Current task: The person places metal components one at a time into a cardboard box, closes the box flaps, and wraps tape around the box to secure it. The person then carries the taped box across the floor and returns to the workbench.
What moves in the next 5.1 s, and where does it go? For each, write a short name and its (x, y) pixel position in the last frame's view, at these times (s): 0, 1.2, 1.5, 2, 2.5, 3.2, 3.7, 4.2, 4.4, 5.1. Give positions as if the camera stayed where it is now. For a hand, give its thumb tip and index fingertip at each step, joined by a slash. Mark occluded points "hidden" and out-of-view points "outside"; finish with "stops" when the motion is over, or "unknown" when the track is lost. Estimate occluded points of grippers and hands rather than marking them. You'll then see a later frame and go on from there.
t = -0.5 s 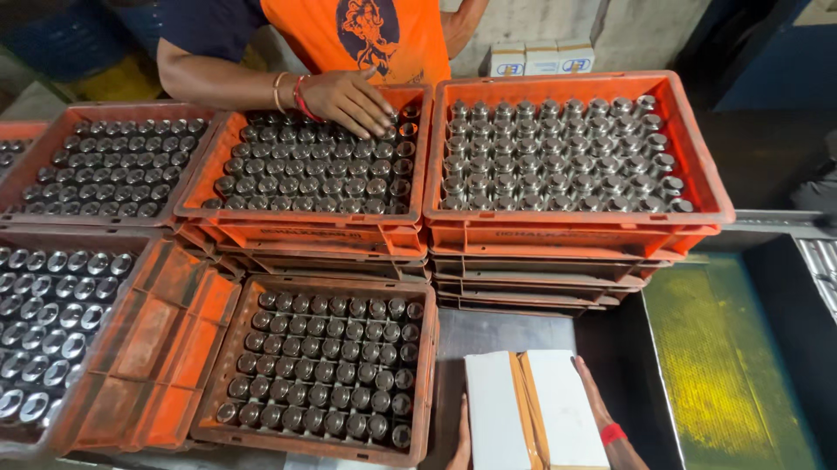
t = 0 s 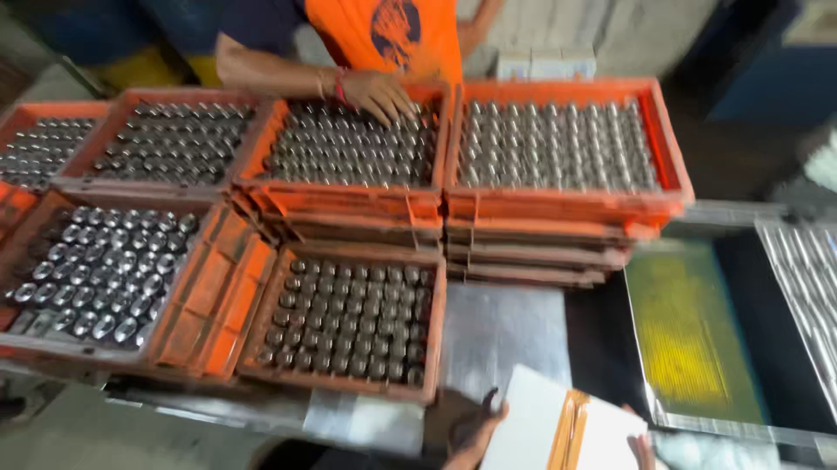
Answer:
white cardboard box sealed with brown tape: (565, 430) outside outside outside outside outside outside outside stops
left hand: (502, 407)/(488, 383) outside outside outside outside outside outside outside outside outside
right hand: (636, 406)/(607, 395) outside outside outside outside outside outside outside outside outside

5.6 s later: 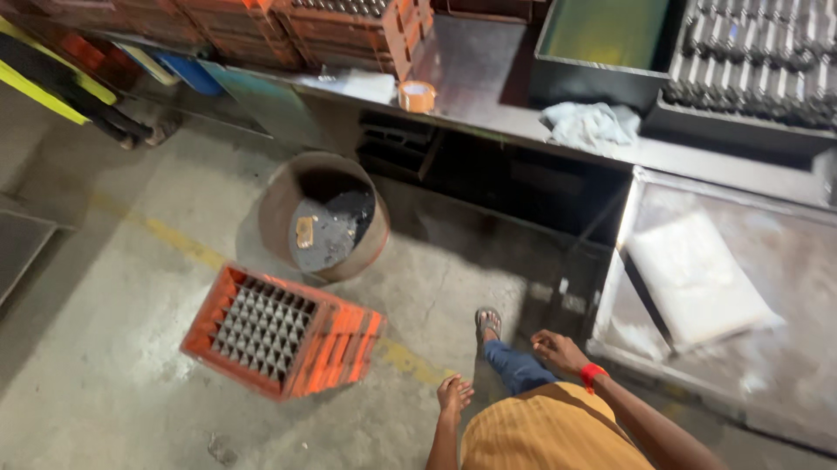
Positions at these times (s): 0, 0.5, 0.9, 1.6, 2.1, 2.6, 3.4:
roll of brown packing tape: (417, 97) (417, 97) (417, 97) (432, 103) (442, 76) (445, 69) (445, 64)
left hand: (460, 359)/(461, 358) (418, 282)/(419, 284) (424, 168)/(420, 158) (438, 108)/(439, 110) (448, 91)/(448, 92) (450, 86)/(449, 91) (452, 84)/(450, 92)
right hand: (525, 339)/(524, 332) (486, 254)/(487, 252) (471, 201)/(473, 201) (470, 121)/(470, 123) (466, 98)/(466, 105) (469, 70)/(470, 66) (466, 71)/(465, 65)

